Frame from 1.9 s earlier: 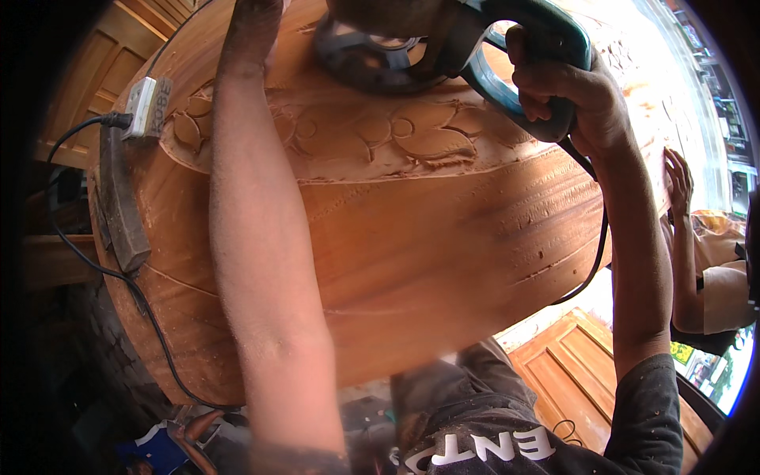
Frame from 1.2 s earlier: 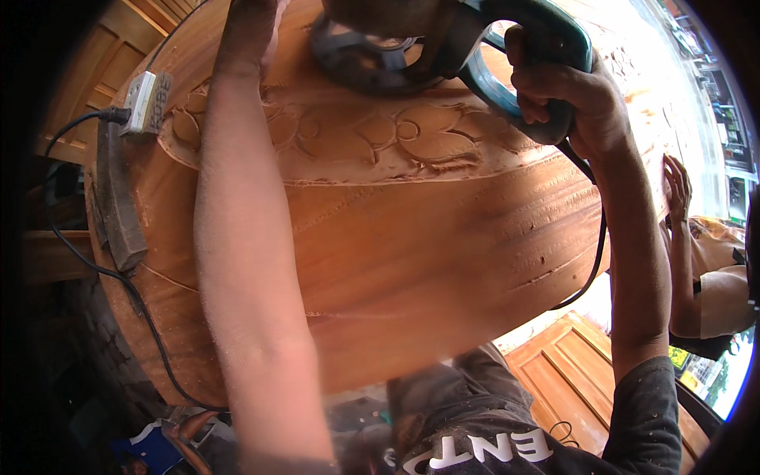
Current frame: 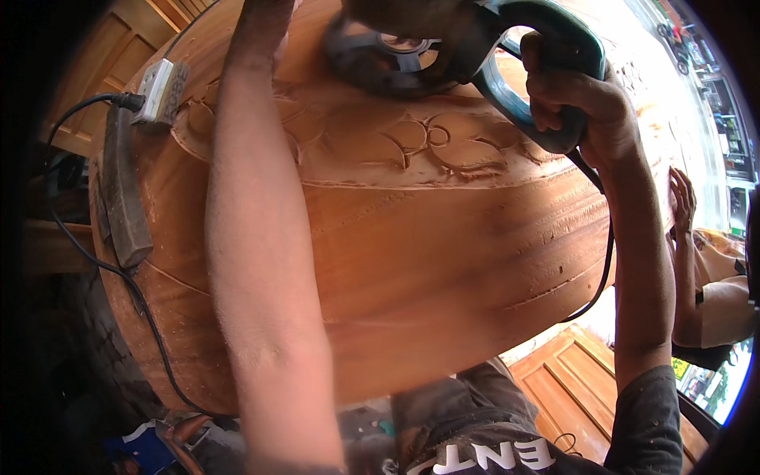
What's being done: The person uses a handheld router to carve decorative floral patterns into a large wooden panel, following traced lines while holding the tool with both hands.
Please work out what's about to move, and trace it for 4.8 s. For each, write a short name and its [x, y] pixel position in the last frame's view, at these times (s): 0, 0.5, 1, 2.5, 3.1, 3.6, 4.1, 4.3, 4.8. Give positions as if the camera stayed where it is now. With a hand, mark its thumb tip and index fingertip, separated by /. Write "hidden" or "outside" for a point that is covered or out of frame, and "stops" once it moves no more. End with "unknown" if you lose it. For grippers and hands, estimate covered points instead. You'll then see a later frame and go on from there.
teal and grey handheld router: [435, 33] [443, 31] [460, 32] [445, 27] [453, 28] [437, 28] [431, 27] [450, 32] [437, 25]
right hand: [539, 82]/[524, 62] [550, 88]/[535, 67] [562, 94]/[546, 69] [561, 90]/[544, 70] [563, 97]/[547, 75] [561, 88]/[541, 67] [559, 88]/[538, 62] [564, 91]/[544, 65] [563, 88]/[542, 67]

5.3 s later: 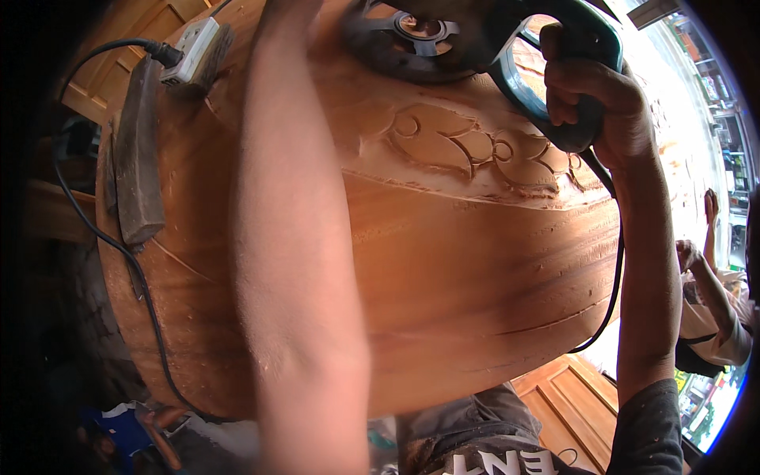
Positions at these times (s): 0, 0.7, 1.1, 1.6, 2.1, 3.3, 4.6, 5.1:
teal and grey handheld router: [449, 17] [455, 21] [449, 18] [457, 18] [440, 11] [432, 8] outside outside
right hand: [559, 70]/[545, 59] [554, 70]/[541, 54] [552, 65]/[536, 48] [557, 70]/[542, 52] [548, 66]/[542, 62] [531, 56]/[517, 45] [512, 54]/[501, 46] [510, 61]/[500, 48]

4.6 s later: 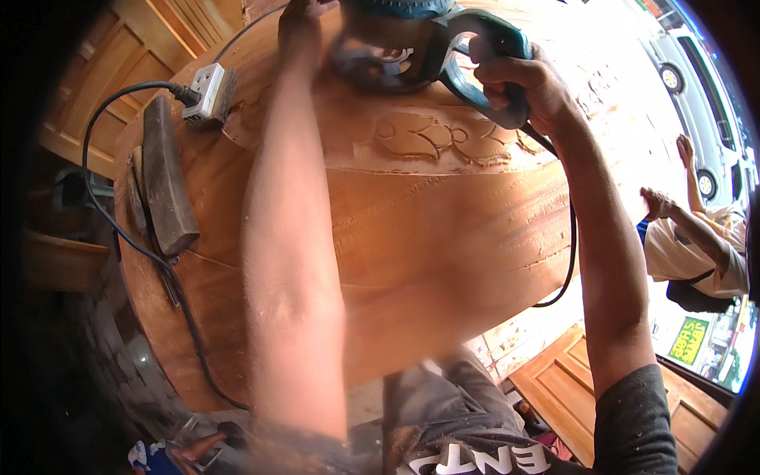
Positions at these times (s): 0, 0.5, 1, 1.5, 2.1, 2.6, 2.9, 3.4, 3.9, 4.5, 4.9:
teal and grey handheld router: [406, 28] [397, 22] [394, 17] [401, 0] outside [397, 13] [397, 13] [397, 13] [397, 13] [397, 13] [382, 26]
left hand: outside outside outside [378, 269]/[338, 173] [162, 368]/[152, 349] [165, 369]/[154, 352] [170, 371]/[158, 354] [188, 378]/[165, 348] [182, 371]/[170, 339] [73, 122]/[98, 105] outside
right hand: [486, 73]/[475, 66] [484, 80]/[474, 67] [481, 80]/[479, 74] [474, 85]/[475, 55] [448, 84]/[465, 51] [502, 120]/[558, 92] [455, 158]/[533, 130] [489, 148]/[548, 132] [494, 147]/[557, 138] [536, 160]/[586, 171] [543, 69]/[546, 67]

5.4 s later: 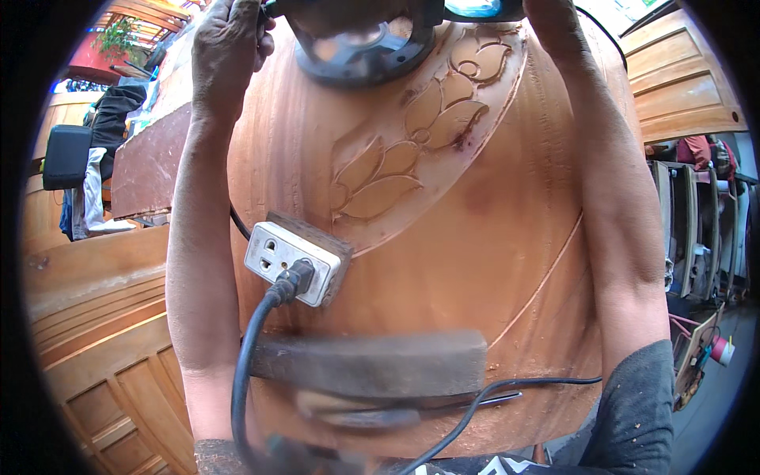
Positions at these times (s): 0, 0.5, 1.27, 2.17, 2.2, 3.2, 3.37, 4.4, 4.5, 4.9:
teal and grey handheld router: [366, 17] [360, 18] [350, 7] [341, 5] [340, 4] outside outside [346, 18] [347, 18] [329, 21]
left hand: outside/[264, 3] outside/[269, 1] outside outside outside outside outside outside outside outside
right hand: outside outside [490, 6]/outside [504, 27]/[481, 6] [505, 27]/[482, 6] [519, 44]/[498, 21] [511, 42]/[490, 12] [486, 26]/[469, 3] [488, 25]/[473, 4] [497, 24]/[479, 5]

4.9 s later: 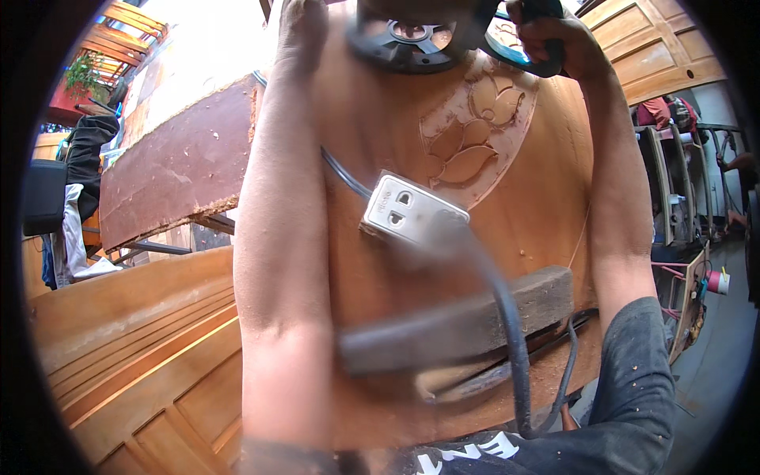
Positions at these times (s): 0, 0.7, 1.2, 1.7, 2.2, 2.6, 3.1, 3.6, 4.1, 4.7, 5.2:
teal and grey handheld router: [420, 14] [418, 8] [417, 6] [420, 3] [416, 0] [416, 0] outside outside outside outside outside
right hand: [527, 32]/[506, 15] [527, 30]/[511, 19] [526, 30]/[510, 18] [525, 28]/[509, 13] [518, 22]/[500, 6] [519, 20]/[500, 3] [519, 19]/outside [516, 17]/outside [516, 13]/outside [512, 9]/outside [508, 6]/outside

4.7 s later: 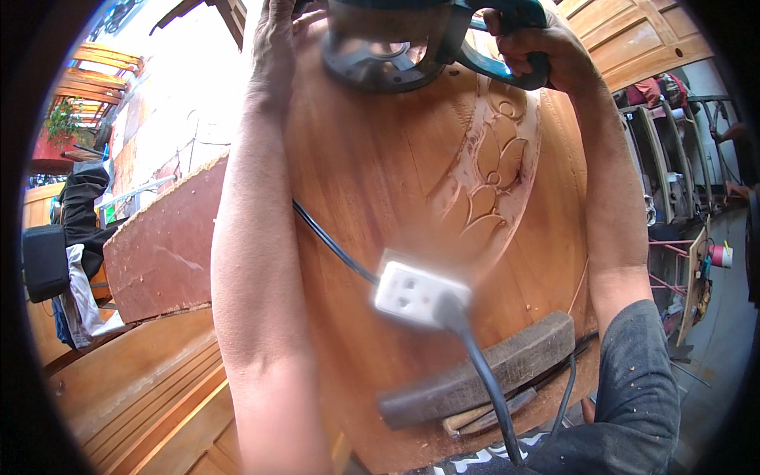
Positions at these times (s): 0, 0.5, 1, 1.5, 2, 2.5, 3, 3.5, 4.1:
teal and grey handheld router: [397, 25] [395, 21] [390, 16] [390, 14] [385, 9] [386, 3] outside stops
right hand: [514, 47]/[480, 14] [509, 42]/[472, 7] [506, 35]/[469, 1] [503, 32]/[469, 1] [498, 26]/outside [493, 18]/outside [489, 13]/outside unknown

